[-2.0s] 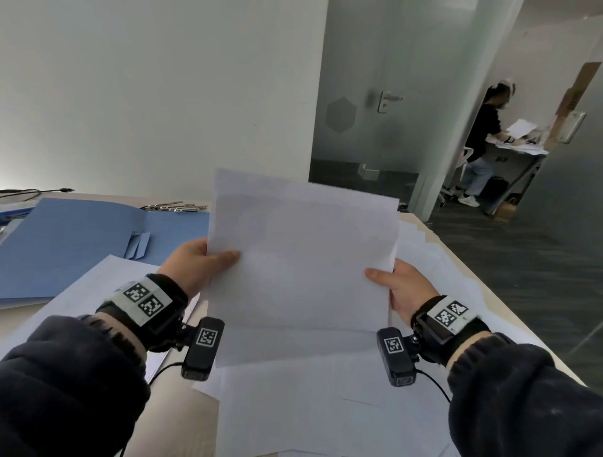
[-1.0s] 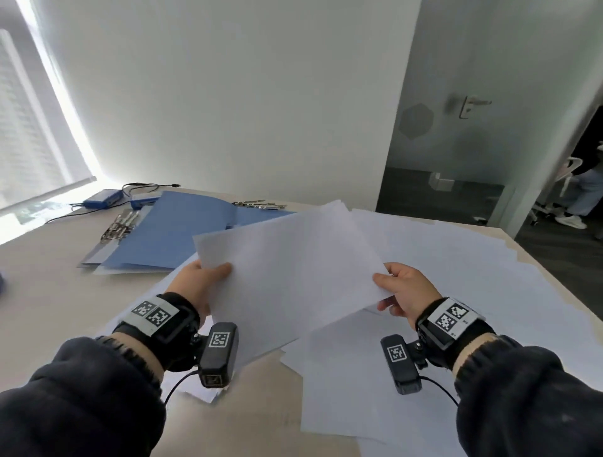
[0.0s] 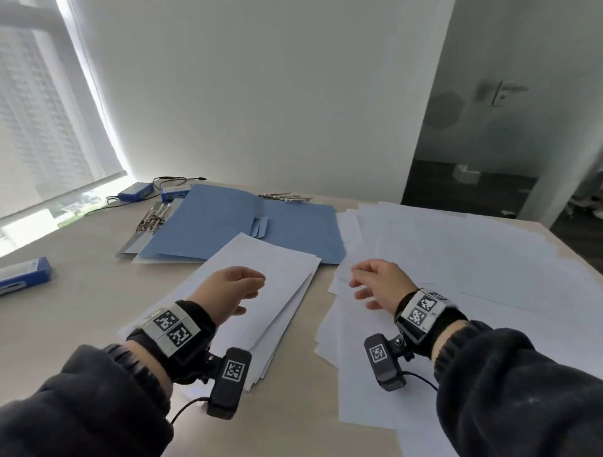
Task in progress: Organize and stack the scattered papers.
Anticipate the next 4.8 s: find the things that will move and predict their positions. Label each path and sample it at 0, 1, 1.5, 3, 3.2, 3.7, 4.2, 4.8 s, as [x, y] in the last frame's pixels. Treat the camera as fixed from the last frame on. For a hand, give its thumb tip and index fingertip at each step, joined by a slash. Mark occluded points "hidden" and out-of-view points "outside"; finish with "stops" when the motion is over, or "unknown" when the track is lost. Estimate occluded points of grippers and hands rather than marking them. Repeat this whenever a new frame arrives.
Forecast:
bunch of white paper sheets: hidden [406, 262] [402, 267] [405, 256] [401, 255] [400, 254] [412, 242] [378, 227]
left hand: [259, 279]/[264, 280] [355, 258]/[356, 255] [345, 271]/[356, 265] [404, 288]/[410, 275] [403, 290]/[408, 277] [404, 288]/[411, 276] [400, 287]/[407, 276] [331, 265]/[333, 262]
right hand: [355, 271]/[351, 272] [459, 308]/[465, 279] [460, 309]/[466, 281] [420, 286]/[430, 258] [421, 277]/[432, 261] [440, 269]/[441, 272] [462, 252]/[457, 252] [444, 238]/[436, 230]

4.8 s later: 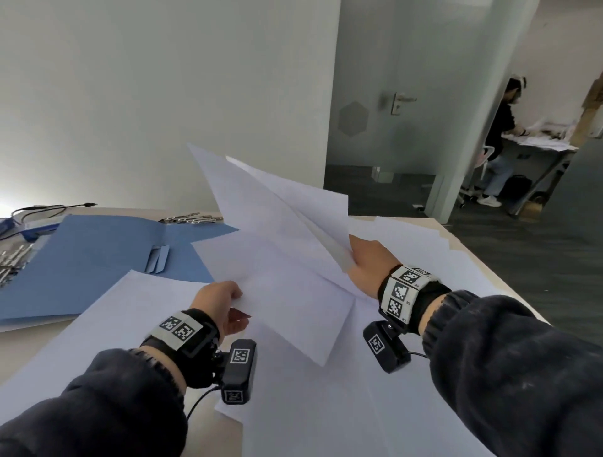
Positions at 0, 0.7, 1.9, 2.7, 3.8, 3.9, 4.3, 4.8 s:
bunch of white paper sheets: [283, 250] [268, 317] [268, 314] [283, 324] [271, 318] [271, 323] [264, 340] [272, 252]
left hand: [238, 297]/[239, 294] [197, 301]/[217, 321] [231, 317]/[231, 333] [214, 358]/[221, 341] [217, 341]/[212, 341] [214, 343]/[214, 345] [226, 346]/[225, 337] [231, 286]/[230, 272]
right hand: [347, 254]/[340, 245] [333, 330]/[298, 307] [278, 348]/[283, 346] [347, 304]/[362, 267] [334, 310]/[335, 308] [348, 300]/[348, 297] [305, 323]/[308, 320] [316, 257]/[328, 238]

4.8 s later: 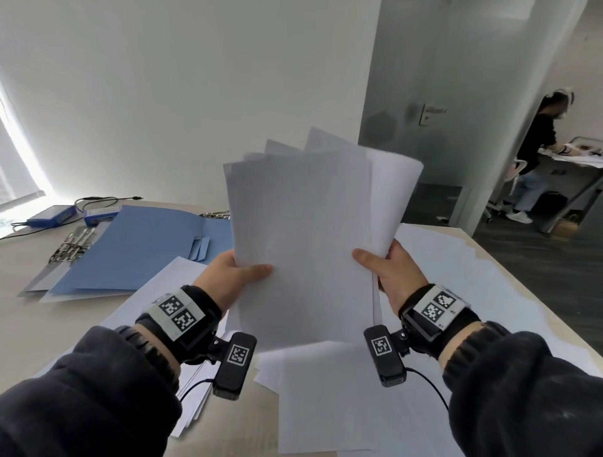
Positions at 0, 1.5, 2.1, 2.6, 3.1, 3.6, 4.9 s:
bunch of white paper sheets: [309, 245] [319, 267] [286, 276] [162, 348] [203, 294] stops
bunch of white paper sheets: hidden hidden hidden hidden hidden [397, 374] [420, 390]
left hand: [274, 271]/[272, 260] [290, 292]/[284, 274] [245, 295]/[241, 284] [87, 344]/[107, 316] [212, 325]/[216, 315] [345, 320]/[338, 308] [368, 326]/[342, 311]
right hand: [351, 250]/[361, 235] [343, 282]/[343, 271] [315, 272]/[311, 277] [202, 337]/[204, 335] [254, 321]/[253, 329] [445, 330]/[449, 337] [510, 424]/[501, 353]

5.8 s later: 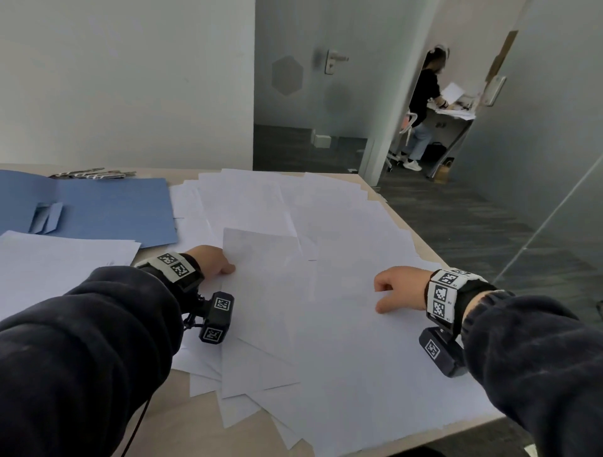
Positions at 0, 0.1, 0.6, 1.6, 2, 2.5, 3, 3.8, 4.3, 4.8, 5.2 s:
bunch of white paper sheets: [306, 325] [310, 323] [311, 322] [313, 329] [310, 330] [304, 331] [290, 315] [274, 299] [261, 317] [268, 256] [261, 196]
left hand: [232, 260]/[219, 265] [232, 262]/[218, 263] [231, 270]/[224, 260] [230, 275]/[233, 269] [232, 270]/[226, 259] [233, 270]/[227, 258] [203, 285]/[210, 276] [177, 284]/[185, 271] [202, 264]/[203, 261] [182, 221]/[145, 200] [194, 209]/[191, 186]
right hand: [376, 308]/[386, 296] [377, 288]/[390, 283] [381, 287]/[395, 267] [350, 308]/[360, 283] [339, 312]/[348, 281] [329, 322]/[328, 295] [353, 274]/[351, 277] [313, 261]/[307, 257] [273, 270]/[274, 258] [305, 242]/[299, 232] [296, 206]/[296, 191]

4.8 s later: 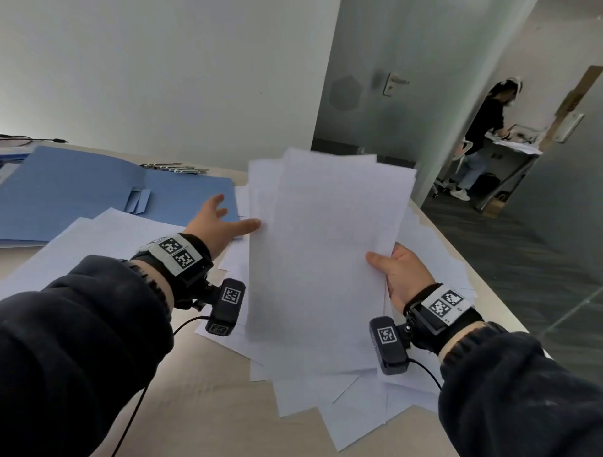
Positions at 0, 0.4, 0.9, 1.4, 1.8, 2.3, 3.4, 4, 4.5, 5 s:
bunch of white paper sheets: [320, 264] [326, 207] [335, 236] [206, 260] [79, 299] [163, 238] stops
bunch of white paper sheets: hidden hidden hidden hidden hidden hidden [305, 220] [309, 214] [316, 233] [325, 244]
left hand: [258, 220]/[227, 197] [276, 211]/[274, 190] [282, 258]/[286, 243] [138, 255]/[145, 235] outside/[14, 255] [137, 253]/[147, 245] [279, 222]/[277, 222] [291, 226]/[285, 227] [298, 245]/[285, 220] [301, 260]/[296, 231]
right hand: [364, 256]/[359, 245] [370, 221]/[369, 207] [352, 259]/[351, 254] [259, 265]/[259, 268] [133, 293]/[141, 299] [209, 269]/[209, 280] [323, 262]/[325, 245] [326, 268]/[327, 244] [367, 268]/[375, 249] [342, 252]/[363, 241]

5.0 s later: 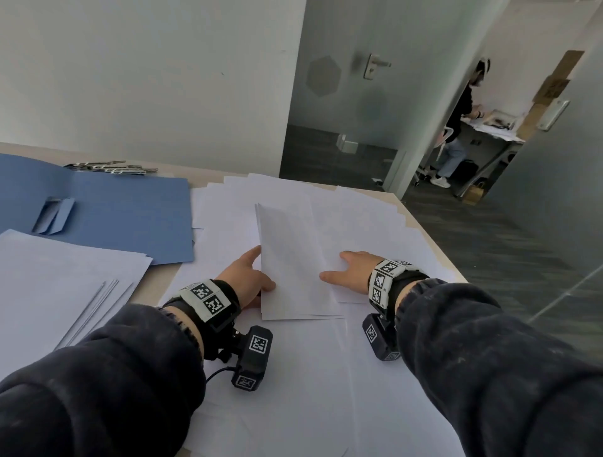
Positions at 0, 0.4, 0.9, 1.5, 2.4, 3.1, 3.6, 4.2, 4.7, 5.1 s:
bunch of white paper sheets: [300, 264] [300, 265] [298, 265] [300, 262] [303, 261] [316, 254] [321, 250] [346, 340] [360, 254] [344, 240]
left hand: [269, 287]/[265, 247] [271, 287]/[268, 250] [272, 281]/[266, 255] [287, 276]/[263, 252] [278, 270]/[260, 260] [275, 283]/[276, 268] [278, 286]/[278, 270] [292, 345]/[302, 335] [290, 293]/[297, 265] [285, 284]/[279, 242]
right hand: [319, 274]/[345, 255] [325, 272]/[339, 257] [336, 264]/[340, 270] [313, 307]/[320, 306] [350, 284]/[341, 289] [414, 321]/[417, 305] [424, 321]/[427, 324] [406, 307]/[403, 317] [401, 294]/[417, 286] [385, 288]/[386, 271]

